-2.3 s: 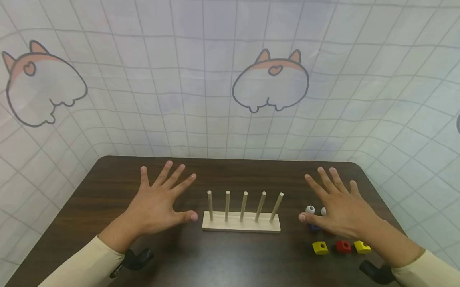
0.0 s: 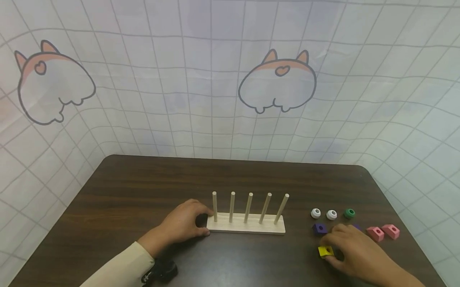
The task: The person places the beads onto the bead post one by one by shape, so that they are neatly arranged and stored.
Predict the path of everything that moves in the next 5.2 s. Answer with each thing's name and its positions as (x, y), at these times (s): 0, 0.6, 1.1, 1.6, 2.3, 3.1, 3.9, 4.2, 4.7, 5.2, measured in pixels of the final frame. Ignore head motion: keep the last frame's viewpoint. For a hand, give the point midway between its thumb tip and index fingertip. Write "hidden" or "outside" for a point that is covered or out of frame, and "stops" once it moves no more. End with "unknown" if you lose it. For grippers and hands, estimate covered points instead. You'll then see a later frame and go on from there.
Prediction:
yellow wooden block bead: (326, 251) (315, 236) (305, 215) (301, 198) (289, 187) (267, 186) (246, 188) (239, 188) (229, 189) (221, 189)
right hand: (318, 248) (311, 236) (302, 215) (298, 199) (286, 188) (265, 186) (245, 187) (238, 187) (228, 188) (219, 188)

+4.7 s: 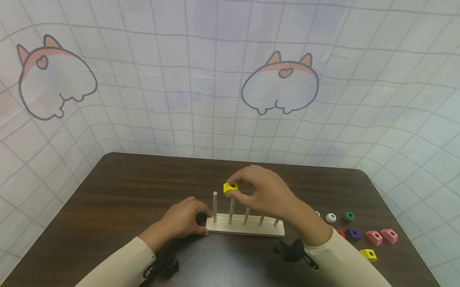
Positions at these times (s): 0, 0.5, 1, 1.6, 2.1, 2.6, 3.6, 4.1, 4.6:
yellow wooden block bead: (230, 189) (222, 189) (215, 189) (214, 194) (215, 201) (215, 210) (215, 218) stops
right hand: (229, 188) (220, 188) (215, 189) (211, 192) (215, 189) (225, 193) (224, 200) (226, 207) (240, 233)

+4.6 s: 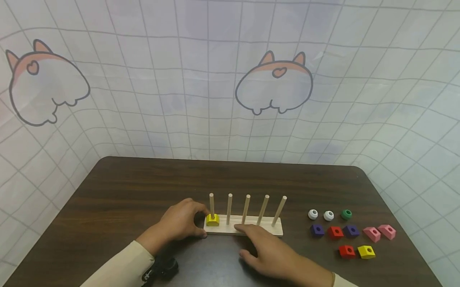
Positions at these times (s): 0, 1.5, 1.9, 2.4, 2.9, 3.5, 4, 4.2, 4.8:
red wooden block bead: (346, 251) (346, 251) (342, 248) (319, 231) (302, 211) (295, 190) (281, 187) (274, 187) (259, 188)
right hand: (238, 234) (340, 249) (338, 247) (318, 231) (304, 211) (297, 192) (283, 188) (276, 187) (262, 189)

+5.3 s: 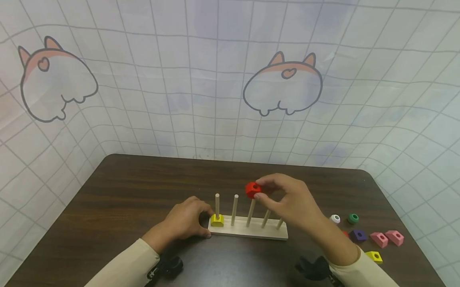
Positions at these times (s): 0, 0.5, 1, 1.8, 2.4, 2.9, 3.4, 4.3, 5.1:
red wooden block bead: (252, 190) (242, 190) (231, 189) (216, 191) (217, 194) (218, 205) (218, 214) stops
right hand: (256, 190) (245, 190) (234, 189) (219, 189) (219, 187) (227, 190) (228, 198) (245, 229) (301, 235)

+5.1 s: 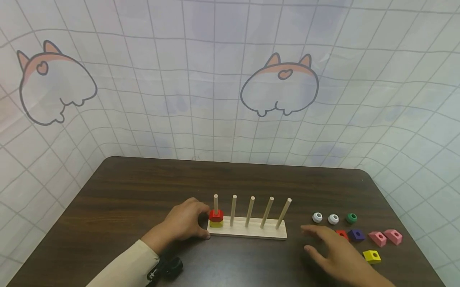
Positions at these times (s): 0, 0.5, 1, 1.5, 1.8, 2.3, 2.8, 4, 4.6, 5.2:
yellow wooden block bead: (372, 257) (372, 257) (372, 257) (370, 257) (358, 251) (336, 231) (320, 216) (290, 193) (272, 191) (256, 191)
right hand: (300, 235) (340, 238) (362, 252) (363, 254) (353, 248) (334, 229) (319, 215) (292, 193) (273, 190) (257, 191)

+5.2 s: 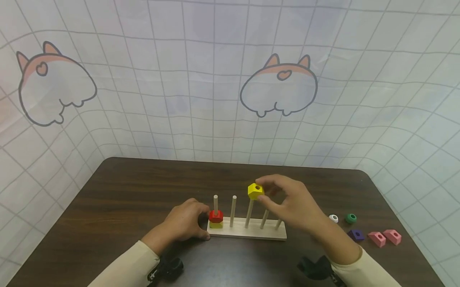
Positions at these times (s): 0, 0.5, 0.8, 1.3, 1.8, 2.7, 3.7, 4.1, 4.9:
yellow wooden block bead: (255, 191) (243, 190) (236, 190) (225, 191) (217, 191) (216, 202) (216, 211) stops
right hand: (257, 191) (245, 190) (238, 189) (226, 190) (219, 190) (221, 188) (227, 208) (236, 223) (294, 230)

